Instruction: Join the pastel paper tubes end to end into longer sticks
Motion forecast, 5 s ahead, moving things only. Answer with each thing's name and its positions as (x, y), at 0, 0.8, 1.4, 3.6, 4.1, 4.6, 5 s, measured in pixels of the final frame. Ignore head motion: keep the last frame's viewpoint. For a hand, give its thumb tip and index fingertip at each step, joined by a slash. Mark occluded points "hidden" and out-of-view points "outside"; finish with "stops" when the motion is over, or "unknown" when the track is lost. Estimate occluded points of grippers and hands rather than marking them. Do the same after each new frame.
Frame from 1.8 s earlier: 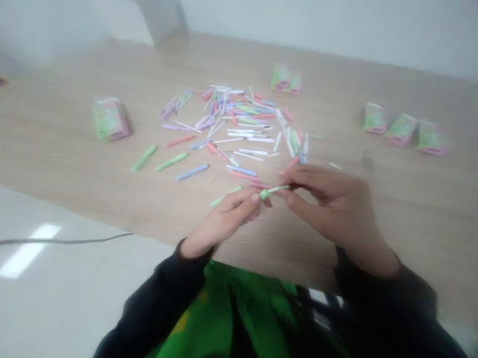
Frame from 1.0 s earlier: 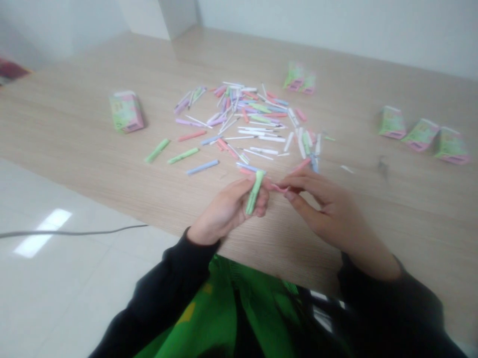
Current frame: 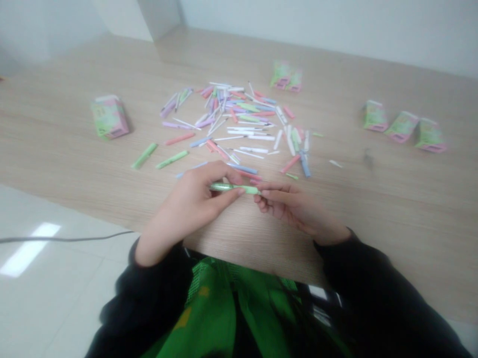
green pen barrel: (235, 188) (229, 172) (207, 168) (179, 176) stops
pink pen barrel: (267, 185) (267, 185) (267, 185) (182, 181) (133, 169) (132, 170) (134, 166)
purple pen barrel: (176, 125) (176, 125) (176, 125) (176, 125) (176, 125) (174, 123) (167, 99)
left hand: (245, 189)/(244, 192) (227, 172)/(233, 174) (206, 169)/(210, 170) (167, 159)/(191, 178) (134, 160)/(151, 172) (135, 166)/(156, 173) (141, 163)/(156, 170)
right hand: (260, 195)/(255, 191) (297, 174)/(286, 171) (279, 201)/(270, 203) unknown

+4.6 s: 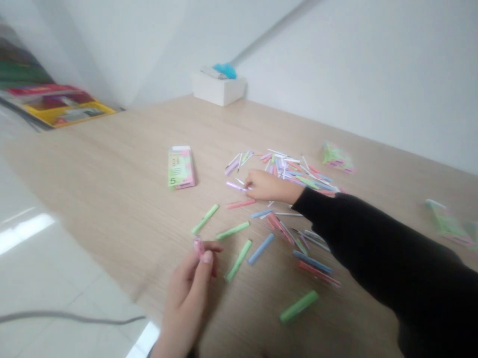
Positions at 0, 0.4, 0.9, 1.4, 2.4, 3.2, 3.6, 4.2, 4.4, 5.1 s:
pink pen barrel: (200, 248) (207, 247) (284, 274) (291, 274) (303, 292) stops
purple pen barrel: (239, 187) (249, 174) (470, 292) outside (439, 341) outside outside outside outside (405, 345)
left hand: (211, 250)/(219, 251) (218, 248)/(222, 250) (292, 284)/(295, 272) (287, 278)/(288, 263) (354, 352)/(369, 325) outside outside outside outside (380, 327)/(380, 333)
right hand: (248, 192)/(247, 196) (254, 184)/(252, 188) (419, 301)/(398, 286) outside/(426, 354) (414, 343)/(405, 337) outside outside outside outside (424, 352)/(405, 340)

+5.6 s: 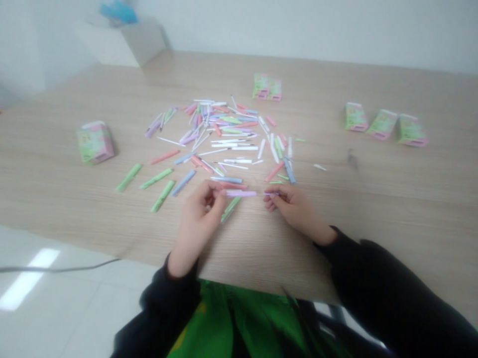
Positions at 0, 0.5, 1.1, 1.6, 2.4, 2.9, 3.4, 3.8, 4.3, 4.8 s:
purple pen barrel: (237, 193) (208, 183) (201, 231) (205, 241) (205, 250) (212, 257) (196, 220) (195, 206) (218, 209) hidden
green pen barrel: (230, 209) (230, 209) (230, 209) (230, 209) (230, 209) (230, 209) (230, 209) (230, 209) (242, 197) (233, 216)
small purple pen piece: (271, 195) hidden hidden hidden (257, 191) (264, 192) (271, 193) stops
left hand: (225, 190)/(227, 195) (199, 186)/(201, 183) (223, 193)/(223, 205) (229, 195)/(230, 211) (240, 201)/(239, 212) (247, 202)/(240, 222) (202, 215)/(202, 191) (206, 212)/(194, 189) (218, 210)/(220, 196) (242, 215)/(250, 213)
right hand: (266, 195)/(265, 194) (264, 173)/(257, 176) (242, 187)/(239, 192) (256, 191)/(239, 189) (258, 194)/(254, 194) (245, 214)/(239, 210) (282, 194)/(280, 196) (255, 204)/(245, 195) (260, 200)/(256, 195) (250, 210)/(244, 201)

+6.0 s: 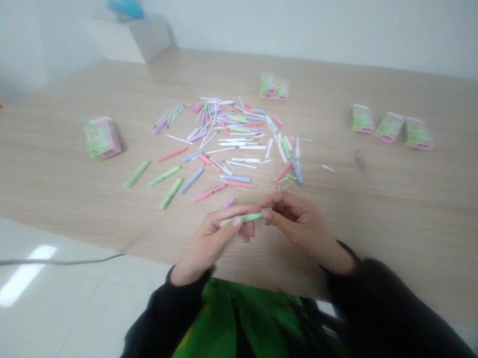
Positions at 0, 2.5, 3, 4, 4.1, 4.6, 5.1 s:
green pen barrel: (243, 219) (151, 198) (140, 210) (162, 205) (164, 204) (179, 195) (180, 207)
white pen refill: hidden (177, 165) (179, 183) (192, 184) (193, 184) (222, 183) (222, 183)
white pen refill: hidden hidden hidden (202, 127) (201, 125) (202, 147) (203, 172)
left hand: (243, 219)/(261, 211) (174, 192)/(194, 203) (166, 195)/(178, 219) unknown
right hand: (260, 214)/(260, 211) (149, 166)/(167, 173) (210, 120)/(204, 126) (212, 120)/(214, 126) (214, 114)/(216, 122) (220, 126)/(226, 135) (217, 154)/(230, 161)

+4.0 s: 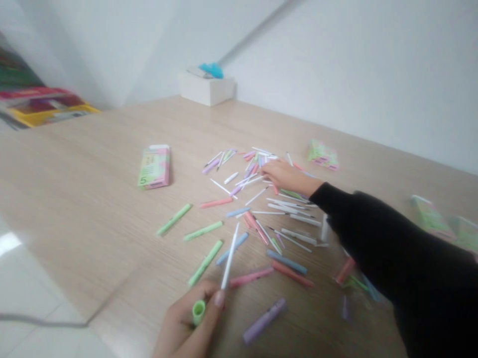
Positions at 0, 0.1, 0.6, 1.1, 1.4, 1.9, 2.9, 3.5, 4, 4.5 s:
green pen barrel: (206, 306) (207, 305) (229, 286) (244, 327) outside outside outside hidden hidden hidden
white pen refill: (234, 256) (235, 257) (271, 266) stops
white pen refill: (252, 180) (254, 180) (289, 247) (313, 322) outside hidden hidden hidden hidden hidden
white pen tip section: hidden hidden hidden hidden hidden hidden outside outside (287, 334) (247, 301)
right hand: (265, 177)/(264, 182) (271, 174)/(270, 181) (329, 236)/(327, 244) (355, 313)/(365, 325) outside outside outside outside (408, 276)/(392, 265) (352, 224)/(351, 231)

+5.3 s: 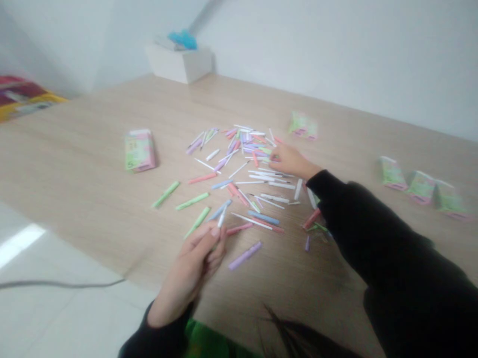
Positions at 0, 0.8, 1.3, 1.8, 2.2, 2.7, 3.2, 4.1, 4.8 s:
green pen barrel: hidden hidden hidden (292, 321) (302, 310) (305, 287) (296, 289) (287, 288) (281, 294)
white pen tip section: (222, 217) (269, 252) hidden hidden hidden hidden hidden hidden hidden
green pen cap: hidden (306, 228) (310, 272) (336, 282) (356, 290) (357, 284) (344, 285) (326, 284) (317, 296)
left hand: (222, 226)/(219, 246) (268, 258)/(257, 287) (289, 279)/(288, 297) (310, 324)/(315, 319) (313, 312)/(321, 328) (316, 297)/(321, 293) (308, 301)/(314, 291) (298, 297)/(310, 289) (285, 300)/(295, 301)
right hand: (272, 162)/(270, 164) (298, 244)/(293, 231) (297, 288)/(295, 273) (322, 300)/(315, 285) (341, 306)/(331, 290) (340, 302)/(328, 274) (330, 295)/(326, 285) (315, 293)/(316, 288) (310, 301)/(301, 303)

